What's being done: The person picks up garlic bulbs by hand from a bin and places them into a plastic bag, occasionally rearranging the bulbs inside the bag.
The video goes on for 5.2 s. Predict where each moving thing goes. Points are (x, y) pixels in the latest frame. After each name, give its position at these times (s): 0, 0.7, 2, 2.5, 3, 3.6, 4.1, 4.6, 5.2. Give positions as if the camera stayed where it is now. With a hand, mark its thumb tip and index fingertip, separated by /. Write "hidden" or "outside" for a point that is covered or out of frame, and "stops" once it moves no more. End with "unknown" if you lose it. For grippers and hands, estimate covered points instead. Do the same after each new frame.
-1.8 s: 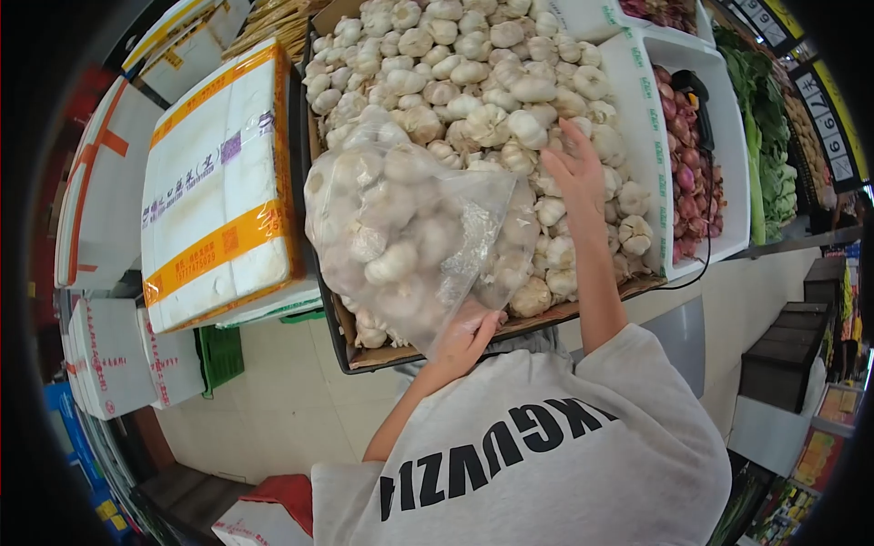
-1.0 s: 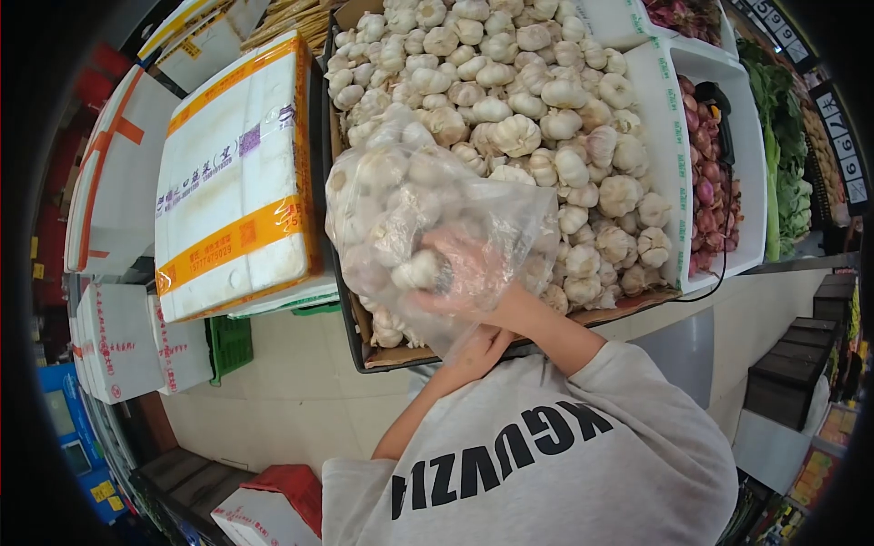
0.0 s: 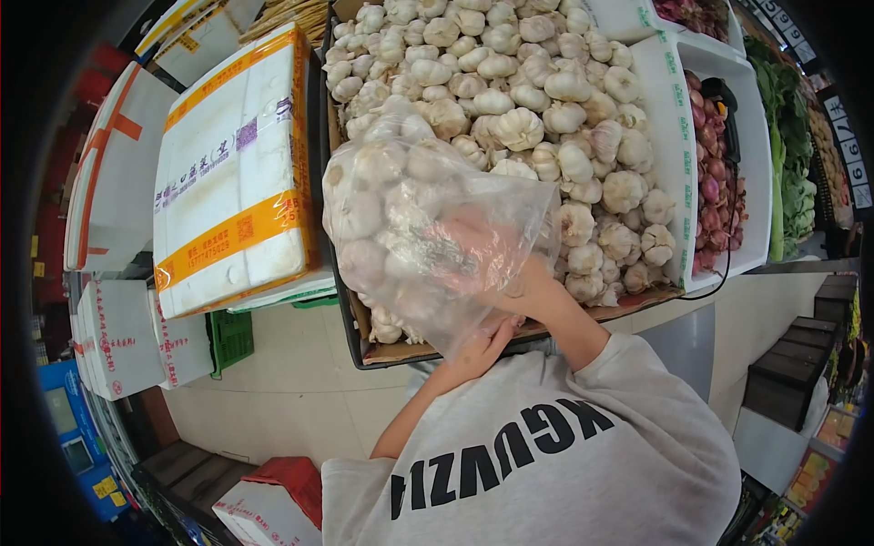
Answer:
garlic bulb: hidden hidden hidden hidden hidden hidden hidden (543, 267) (565, 126)
right hand: (440, 273)/(435, 226) (618, 220)/(635, 202) (597, 204)/(623, 178) (473, 298)/(483, 277) (459, 321)/(469, 278) (631, 173)/(649, 153) (481, 287)/(489, 262) (557, 288)/(546, 241) (596, 163)/(594, 142)

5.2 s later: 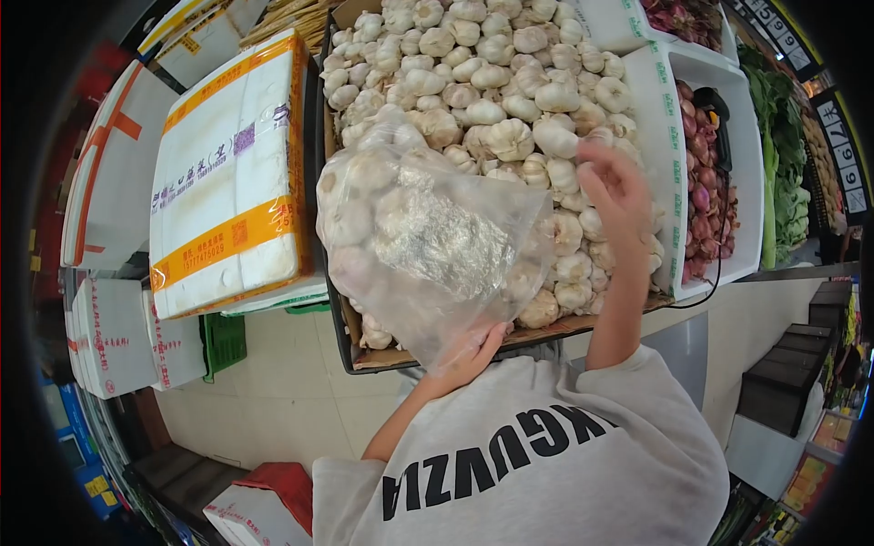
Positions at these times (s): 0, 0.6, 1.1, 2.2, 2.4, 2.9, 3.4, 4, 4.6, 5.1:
clear plastic bag of garlic: (427, 246) (426, 244) (423, 239) (418, 238) (417, 237) (411, 235) (420, 240) (439, 248) (431, 242) (446, 240)
garlic bulb: hidden hidden hidden hidden hidden hidden hidden hidden (482, 266) (575, 100)
left hand: (503, 329)/(505, 329) (499, 326)/(496, 333) (499, 330)/(502, 328) (498, 328)/(495, 328) (499, 328)/(500, 325) (504, 325)/(504, 323) (505, 306)/(504, 309) (541, 326)/(541, 324) (533, 337)/(528, 338) (539, 317)/(538, 326)
right hand: (583, 172)/(582, 152) (443, 269)/(432, 225) (503, 332)/(461, 279) (391, 269)/(376, 227) (390, 264)/(377, 222) (497, 272)/(497, 242) (589, 147)/(593, 128) (454, 233)/(452, 218) (494, 249)/(513, 241) (589, 107)/(596, 115)

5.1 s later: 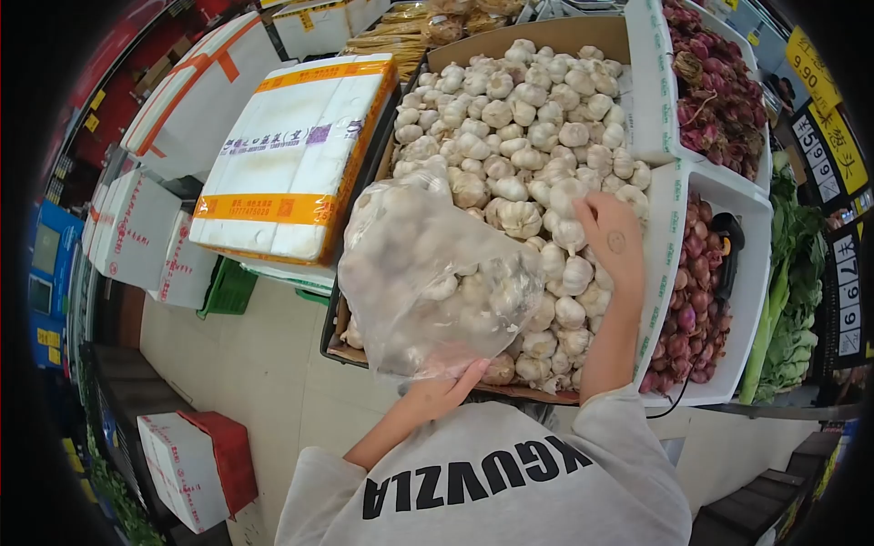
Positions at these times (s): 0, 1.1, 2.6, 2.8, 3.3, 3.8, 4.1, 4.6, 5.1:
garlic bulb: (567, 198) (591, 195) hidden hidden hidden hidden hidden hidden hidden
garlic bulb: hidden hidden hidden hidden hidden hidden hidden (474, 292) (606, 194)
right hand: (579, 207)/(588, 215) (552, 278)/(547, 232) (558, 220)/(582, 185) (578, 197)/(594, 174) (448, 262)/(444, 258) (459, 257)/(458, 248) (441, 281)/(446, 256) (485, 333)/(467, 273) (591, 193)/(613, 178)

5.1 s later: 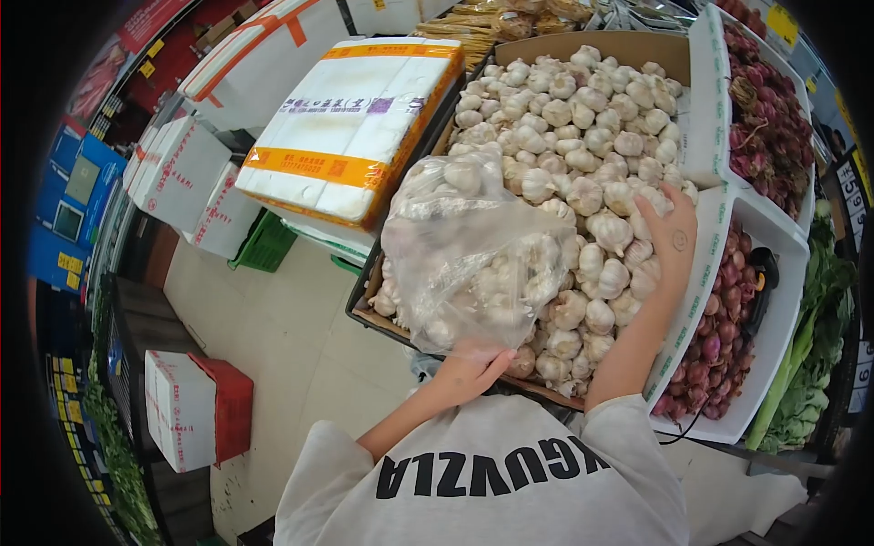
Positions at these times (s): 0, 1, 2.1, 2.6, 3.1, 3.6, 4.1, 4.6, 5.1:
clear plastic bag of garlic: (471, 253) (455, 239) (457, 248) (461, 243) (456, 246) (457, 247) (459, 250) (464, 241) (462, 237)
garlic bulb: hidden hidden hidden hidden hidden (524, 256) (535, 284) hidden hidden
left hand: (510, 355)/(500, 363) (494, 379)/(486, 378) (490, 370)/(482, 370) (501, 369)/(488, 370) (497, 369)/(488, 369) (498, 369)/(488, 369) (497, 368)/(487, 368) (500, 368)/(487, 367) (496, 360)/(483, 362)
right hand: (638, 198)/(661, 188) (429, 260)/(439, 221) (477, 265)/(477, 249) (511, 251)/(503, 232) (455, 303)/(440, 280) (530, 277)/(522, 237) (550, 279)/(536, 260) (437, 211)/(438, 191) (440, 185)/(447, 171)

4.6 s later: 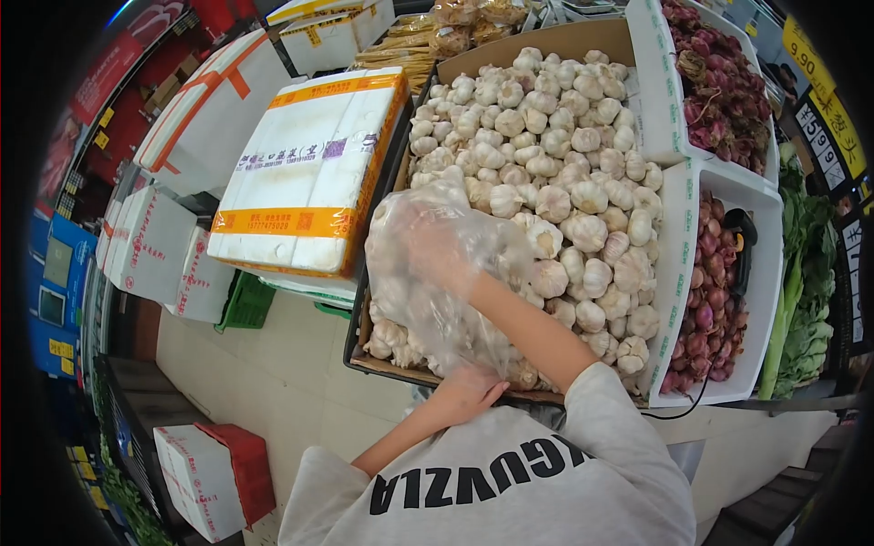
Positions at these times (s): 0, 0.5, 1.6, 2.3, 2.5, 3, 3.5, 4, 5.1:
handful of garlic bulbs: hidden hidden (597, 236) (590, 210) (586, 206) (571, 202) (571, 202) (571, 202) hidden
left hand: (505, 387)/(493, 389) (499, 380)/(487, 384) (502, 382)/(491, 385) (498, 386)/(491, 386) (497, 385)/(490, 386) (495, 385)/(487, 387) (492, 388)/(484, 387) (492, 384)/(491, 376) (487, 394)/(483, 386)
right hand: (411, 248)/(408, 228) (410, 222)/(413, 207) (592, 278)/(591, 219) (603, 230)/(613, 185) (606, 229)/(614, 187) (581, 255)/(575, 220) (409, 306)/(397, 279) (394, 317)/(381, 303) (611, 165)/(620, 155)

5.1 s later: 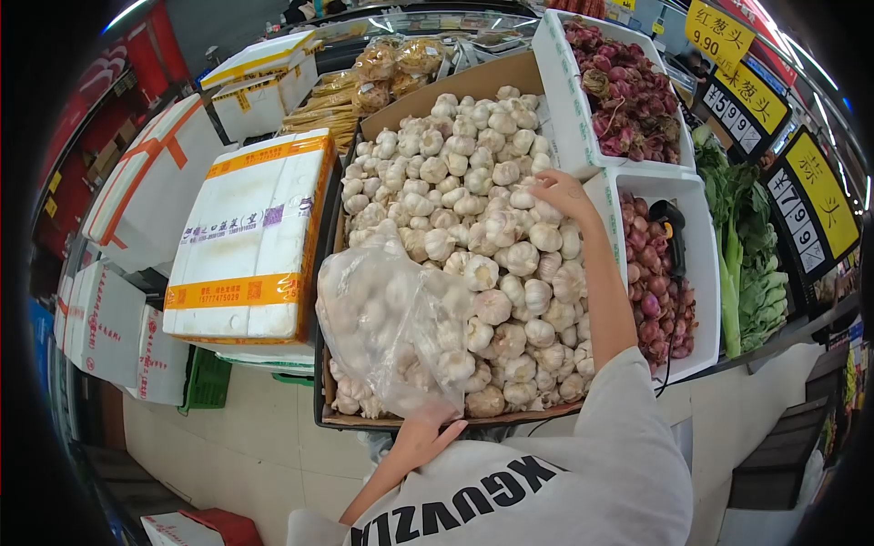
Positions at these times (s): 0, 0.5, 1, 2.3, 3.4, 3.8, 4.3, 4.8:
garlic bulb: hidden hidden hidden hidden hidden hidden (527, 201) (483, 273)
left hand: (461, 423)/(455, 418) (363, 425)/(331, 403) (370, 363)/(335, 344) (361, 316)/(368, 311) (352, 334)/(357, 332) (362, 352)/(365, 347) (351, 340)/(357, 337) (343, 339)/(345, 331)
right hand: (532, 191)/(539, 180) (531, 156)/(539, 145) (422, 348)/(401, 332) (385, 336)/(393, 313) (527, 189)/(528, 185) (384, 373)/(372, 367) (523, 224)/(525, 180) (475, 287)/(463, 266)

